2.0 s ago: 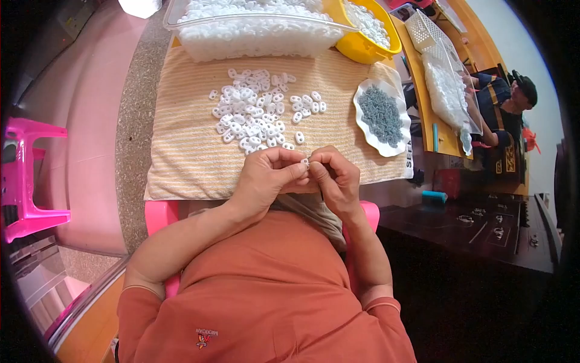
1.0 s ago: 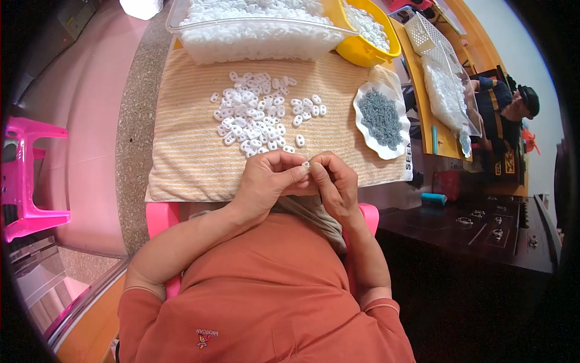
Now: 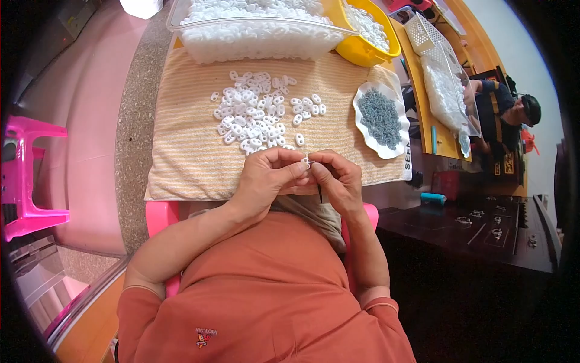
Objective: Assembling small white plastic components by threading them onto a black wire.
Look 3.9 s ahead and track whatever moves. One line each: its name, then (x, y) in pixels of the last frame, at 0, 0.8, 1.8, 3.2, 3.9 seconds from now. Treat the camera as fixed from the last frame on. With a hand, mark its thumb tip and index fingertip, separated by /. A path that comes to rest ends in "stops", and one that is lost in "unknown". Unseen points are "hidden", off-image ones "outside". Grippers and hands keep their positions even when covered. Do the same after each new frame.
white oval plastic piece: (305, 162) (306, 163) (293, 150) hidden (298, 152)
white oval plastic piece: (300, 140) (300, 140) hidden hidden (314, 146)
left hand: (303, 164)/(304, 158) (303, 165)/(305, 159) (289, 152)/(289, 145) unknown
right hand: (315, 165)/(308, 159) (315, 165)/(309, 162) (307, 144)/(305, 131) (314, 146)/(310, 135) (314, 154)/(311, 138)

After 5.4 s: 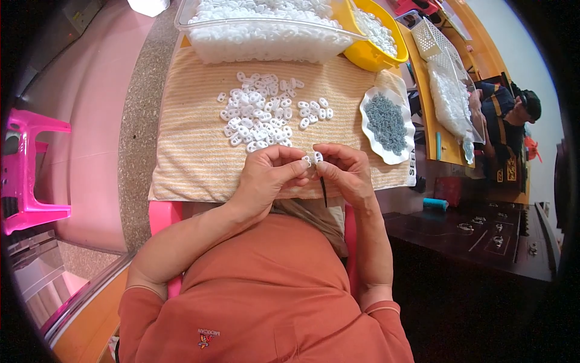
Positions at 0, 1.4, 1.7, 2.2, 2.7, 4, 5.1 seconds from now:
white oval plastic piece: (307, 161) (309, 164) (310, 165) (309, 170) (311, 170) (312, 173) hidden
left hand: (303, 162)/(304, 157) (308, 165)/(309, 163) (308, 166)/(309, 165) (304, 171)/(306, 168) (306, 169)/(308, 167) (311, 173)/(304, 174) (311, 168)/(307, 172)

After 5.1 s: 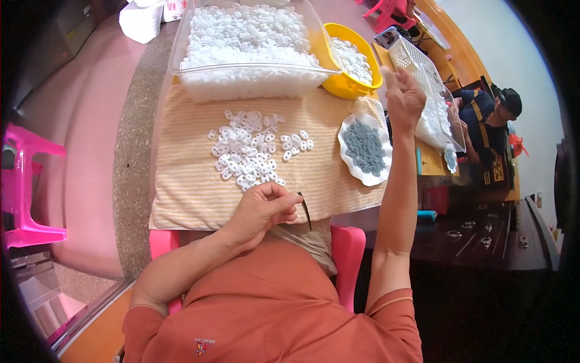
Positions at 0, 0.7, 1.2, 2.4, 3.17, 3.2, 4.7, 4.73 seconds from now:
white oval plastic piece: hidden hidden (297, 157) (292, 187) (291, 195) (291, 195) (299, 200) (298, 199)
right hand: (391, 74)/(397, 70) (302, 151)/(299, 141) (304, 152)/(304, 147) (297, 189)/(293, 182) (353, 175)/(354, 167) (356, 174)/(357, 166) (363, 163)/(364, 160) (364, 163)/(364, 160)

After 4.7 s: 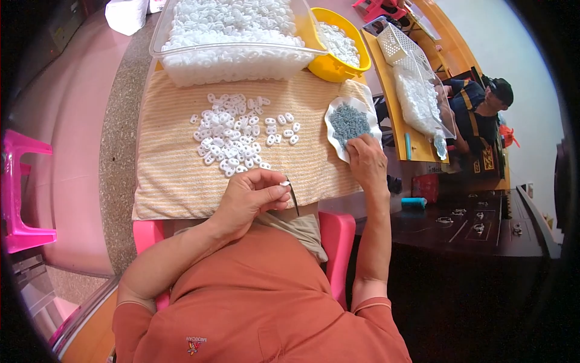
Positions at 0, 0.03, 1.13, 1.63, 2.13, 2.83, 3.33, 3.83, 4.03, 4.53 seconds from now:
right hand: (352, 146)/(352, 143) (352, 146)/(352, 143) (343, 161)/(344, 155) (342, 164)/(343, 159) (301, 181)/(300, 176) (294, 181)/(291, 178) stops

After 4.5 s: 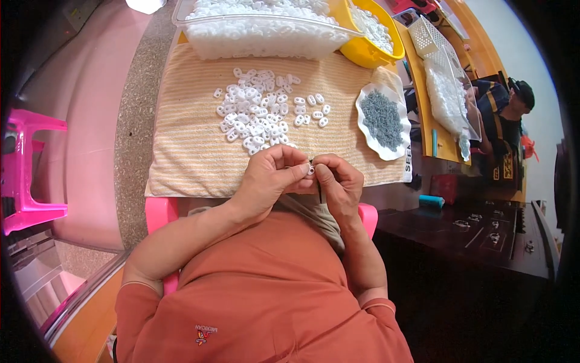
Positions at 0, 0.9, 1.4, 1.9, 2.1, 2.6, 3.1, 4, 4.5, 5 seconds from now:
right hand: (318, 168)/(314, 163) (321, 166)/(315, 164) (322, 164)/(316, 163) (324, 165)/(316, 163) (323, 165)/(316, 163) (320, 167)/(314, 167) (318, 167)/(311, 165) (319, 166)/(314, 163) (328, 130)/(333, 122) (323, 120)/(327, 111)

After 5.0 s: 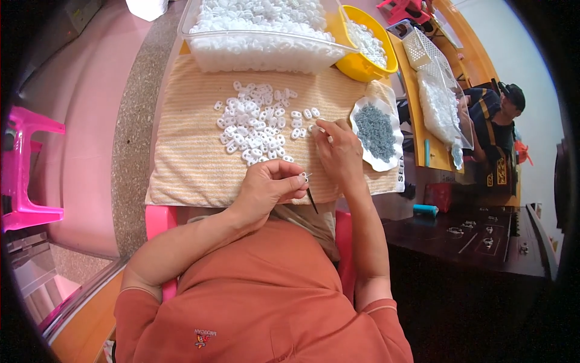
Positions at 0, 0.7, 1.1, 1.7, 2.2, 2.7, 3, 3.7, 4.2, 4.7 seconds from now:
white oval plastic piece: (313, 128) (318, 152) (318, 159) (318, 171) (317, 172) (316, 174) (314, 176) (311, 178) (313, 179) (316, 179)
right hand: (319, 133)/(322, 125) (321, 154)/(322, 148) (322, 164)/(320, 154) (319, 176)/(315, 161) (320, 177)/(314, 162) (319, 179)/(312, 165) (319, 181)/(311, 167) (316, 186)/(308, 170) stops

